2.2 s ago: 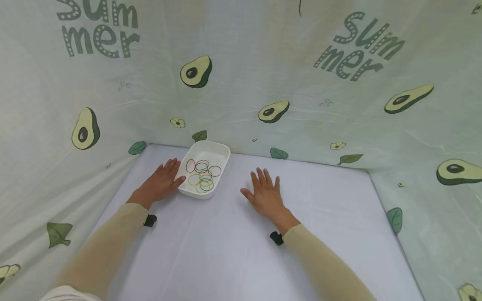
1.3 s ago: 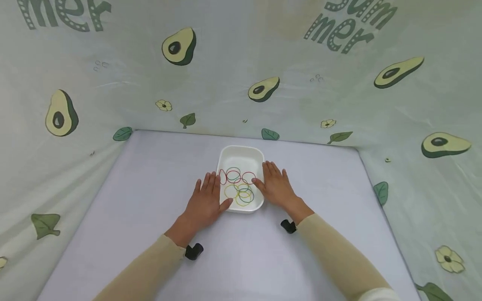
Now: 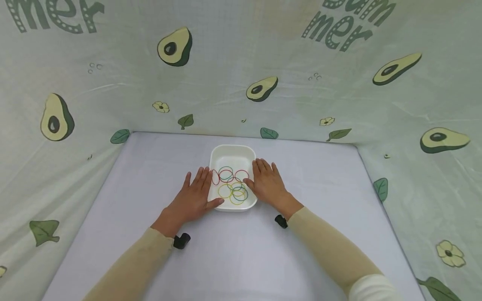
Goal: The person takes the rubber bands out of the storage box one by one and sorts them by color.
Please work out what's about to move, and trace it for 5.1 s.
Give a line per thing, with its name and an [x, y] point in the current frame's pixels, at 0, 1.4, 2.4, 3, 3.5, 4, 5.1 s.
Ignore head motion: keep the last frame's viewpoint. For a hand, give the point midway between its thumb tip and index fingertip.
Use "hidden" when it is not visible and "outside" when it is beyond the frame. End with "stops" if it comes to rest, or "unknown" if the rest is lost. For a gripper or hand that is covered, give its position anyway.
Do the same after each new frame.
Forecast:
yellow rubber band: [224, 191] [224, 191] [224, 191] [225, 194] [228, 183] [233, 168] [268, 164]
right hand: [251, 171] [222, 181] [219, 186] [222, 184] [231, 173] [242, 159] [278, 155]

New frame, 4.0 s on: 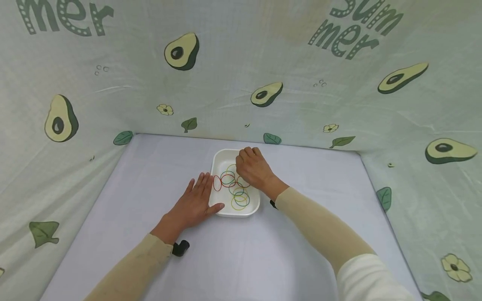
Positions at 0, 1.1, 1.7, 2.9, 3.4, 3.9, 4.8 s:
yellow rubber band: [233, 171] [270, 169] stops
right hand: [244, 163] [281, 161] [284, 162] [232, 192] [232, 198] [232, 188] [239, 179]

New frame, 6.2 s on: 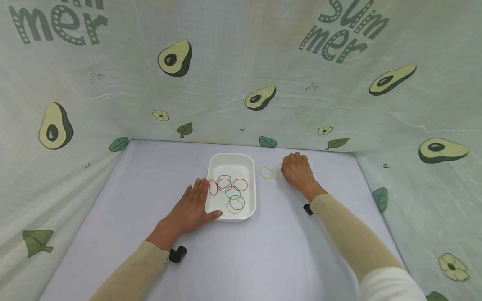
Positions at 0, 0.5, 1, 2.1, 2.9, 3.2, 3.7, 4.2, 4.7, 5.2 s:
yellow rubber band: [234, 207] [234, 207] [234, 207] [234, 207] [233, 207] [231, 204] [227, 197] [228, 189] [230, 178] [242, 169]
right hand: [291, 167] [293, 170] [287, 166] [224, 193] [225, 206] [225, 204] [227, 188] [230, 184] [237, 173] [252, 164]

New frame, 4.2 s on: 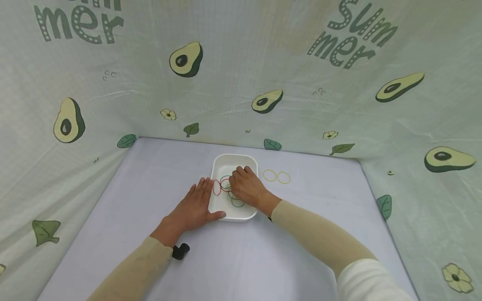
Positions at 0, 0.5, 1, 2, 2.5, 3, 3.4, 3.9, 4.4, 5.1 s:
yellow rubber band: [233, 189] [235, 178] [247, 169] [298, 173] [300, 178] stops
right hand: [235, 185] [242, 173] [257, 165] [308, 171] [309, 174] [309, 175] [306, 172] [277, 164] [242, 172] [233, 186]

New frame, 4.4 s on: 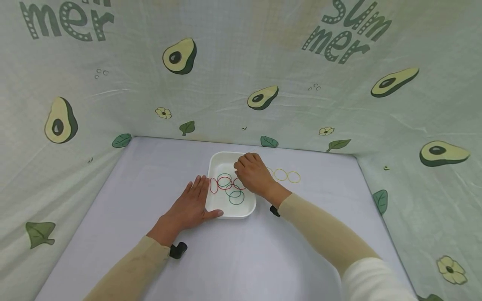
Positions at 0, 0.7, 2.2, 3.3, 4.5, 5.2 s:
green rubber band: [236, 197] [236, 197] [236, 198] [229, 198] [230, 186] [256, 170]
right hand: [238, 170] [229, 184] [228, 197] [227, 190] [234, 178] [265, 165]

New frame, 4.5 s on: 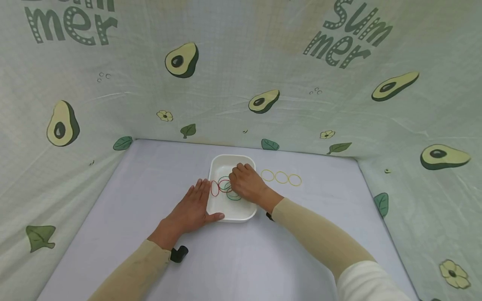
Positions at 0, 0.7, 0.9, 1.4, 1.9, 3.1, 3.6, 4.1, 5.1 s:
green rubber band: [231, 189] [258, 172] [268, 173] [269, 188] stops
right hand: [236, 181] [267, 168] [276, 171] [276, 182] [275, 182] [270, 174] [250, 169] [231, 185] [225, 201]

